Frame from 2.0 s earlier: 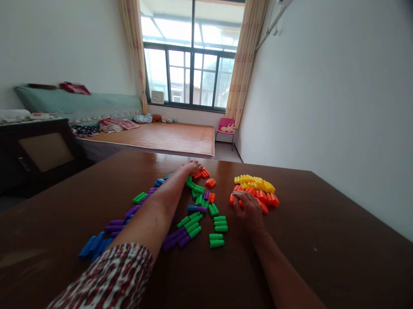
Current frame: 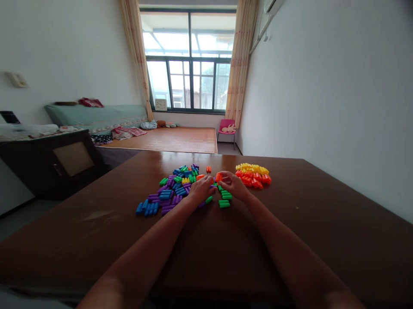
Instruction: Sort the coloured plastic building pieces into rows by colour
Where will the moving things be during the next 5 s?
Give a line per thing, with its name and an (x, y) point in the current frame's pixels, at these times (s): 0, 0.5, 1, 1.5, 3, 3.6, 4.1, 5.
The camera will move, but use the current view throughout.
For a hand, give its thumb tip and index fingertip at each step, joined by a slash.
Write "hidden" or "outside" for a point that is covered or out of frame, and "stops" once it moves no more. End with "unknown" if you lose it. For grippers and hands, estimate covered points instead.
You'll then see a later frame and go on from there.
orange building piece: (219, 177) (267, 183) hidden hidden hidden hidden hidden hidden
orange building piece: (200, 178) (203, 177) (210, 179) (214, 188) hidden hidden hidden hidden
orange building piece: hidden hidden hidden hidden (202, 182) (215, 186) (249, 173) hidden
left hand: (216, 188)/(213, 183) (203, 182)/(206, 178) (210, 179)/(210, 177) (214, 187)/(213, 180) (201, 184)/(202, 180) (212, 188)/(217, 185) (211, 185)/(215, 179) (204, 179)/(209, 178)
right hand: (221, 181)/(220, 174) (265, 188)/(264, 183) (223, 181)/(221, 175) (218, 192)/(212, 183) (236, 183)/(231, 182) (215, 187)/(214, 180) (243, 175)/(246, 171) (255, 178)/(257, 176)

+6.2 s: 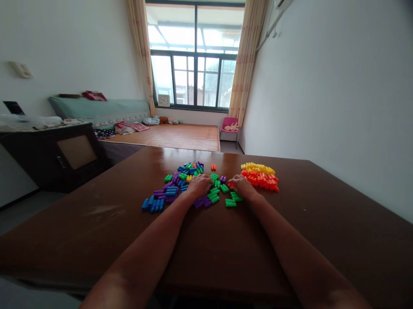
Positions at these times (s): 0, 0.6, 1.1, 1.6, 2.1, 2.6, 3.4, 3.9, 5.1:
orange building piece: (231, 185) (234, 186) (241, 187) (259, 175) hidden hidden hidden hidden hidden
orange building piece: (214, 167) (214, 167) (214, 167) (214, 167) (214, 167) (218, 171) (226, 178) (267, 171) hidden
left hand: (210, 185)/(213, 186) (210, 186)/(213, 185) (210, 186)/(213, 186) (210, 185)/(213, 186) (210, 184)/(213, 185) (213, 171)/(219, 166) (223, 179)/(224, 175) (217, 179)/(220, 176) (194, 167)/(196, 164)
right hand: (231, 187)/(228, 183) (236, 187)/(228, 186) (244, 189)/(237, 183) (257, 174)/(256, 170) (253, 175)/(252, 171) (254, 170)/(251, 169) (231, 180)/(227, 174) (260, 170)/(263, 170) (266, 168)/(264, 168)

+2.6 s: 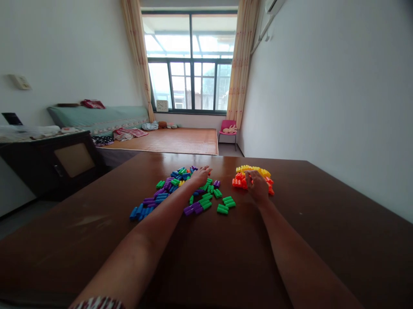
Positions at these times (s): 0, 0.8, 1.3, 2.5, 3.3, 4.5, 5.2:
orange building piece: (211, 176) (219, 183) (260, 175) hidden hidden hidden hidden
orange building piece: hidden hidden hidden (188, 171) (217, 178) (255, 177) hidden
left hand: (206, 176)/(213, 171) (215, 184)/(217, 180) (209, 185)/(212, 182) (188, 172)/(190, 169) (218, 182)/(217, 181) (214, 197)/(220, 196) (201, 195)/(207, 191)
right hand: (247, 174)/(245, 173) (223, 185)/(219, 179) (254, 174)/(257, 173) (259, 172)/(258, 172) (221, 185)/(219, 175) (251, 174)/(249, 169) (229, 190)/(225, 188)

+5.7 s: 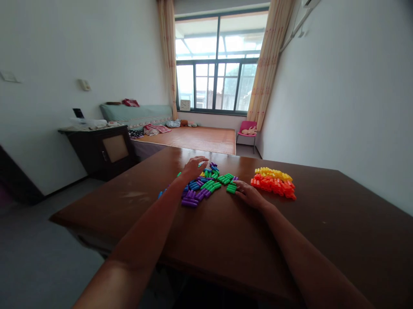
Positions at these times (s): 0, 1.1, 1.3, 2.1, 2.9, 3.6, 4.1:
purple building piece: hidden (222, 204) (242, 212) (255, 197) stops
purple building piece: hidden (211, 192) (211, 192) (230, 200) (272, 193) (264, 197) hidden
left hand: (207, 163)/(209, 161) (212, 200)/(206, 189) (209, 198)/(206, 188) (224, 195)/(232, 193) (223, 199)/(225, 195) (222, 199)/(226, 194) (204, 178)/(206, 175)
right hand: (236, 193)/(232, 182) (221, 208)/(220, 202) (241, 215)/(239, 209) (231, 208)/(227, 199) (263, 194)/(269, 192) (260, 200)/(262, 194) (254, 198)/(252, 189)

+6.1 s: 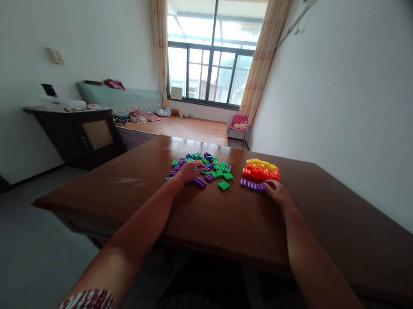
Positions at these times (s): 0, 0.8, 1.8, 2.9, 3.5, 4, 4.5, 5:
purple building piece: (200, 182) (227, 184) (270, 191) (267, 189) stops
left hand: (203, 169)/(206, 169) (230, 191)/(233, 183) (245, 178)/(247, 176) (244, 184)/(249, 179) (211, 170)/(207, 168) (208, 171)/(208, 168) (213, 167)/(214, 163) (208, 178)/(211, 175)
right hand: (263, 184)/(264, 183) (231, 188)/(230, 182) (269, 185)/(267, 186) (266, 187)/(267, 186) (268, 183)/(267, 183) (267, 184)/(265, 182) stops

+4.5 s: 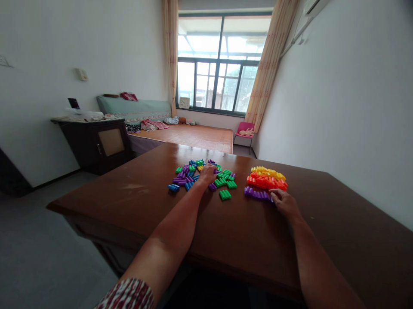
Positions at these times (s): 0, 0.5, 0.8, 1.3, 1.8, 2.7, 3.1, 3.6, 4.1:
purple building piece: (212, 187) (212, 187) (214, 184) (230, 178) (259, 185) (251, 190) (251, 191) (255, 190) (259, 192)
left hand: (216, 174)/(218, 171) (212, 186)/(215, 183) (217, 189)/(217, 185) (234, 183)/(233, 177) (257, 191)/(261, 183) (241, 191)/(246, 183) (243, 193)/(245, 185) (256, 194)/(260, 184) (250, 197)/(256, 198)
right hand: (271, 194)/(269, 192) (274, 193)/(270, 191) (274, 194)/(270, 191) (268, 188)/(266, 187) (264, 187)/(262, 184) (257, 187)/(260, 189) (259, 189)/(259, 189) (262, 187)/(263, 182) (262, 186)/(265, 185)

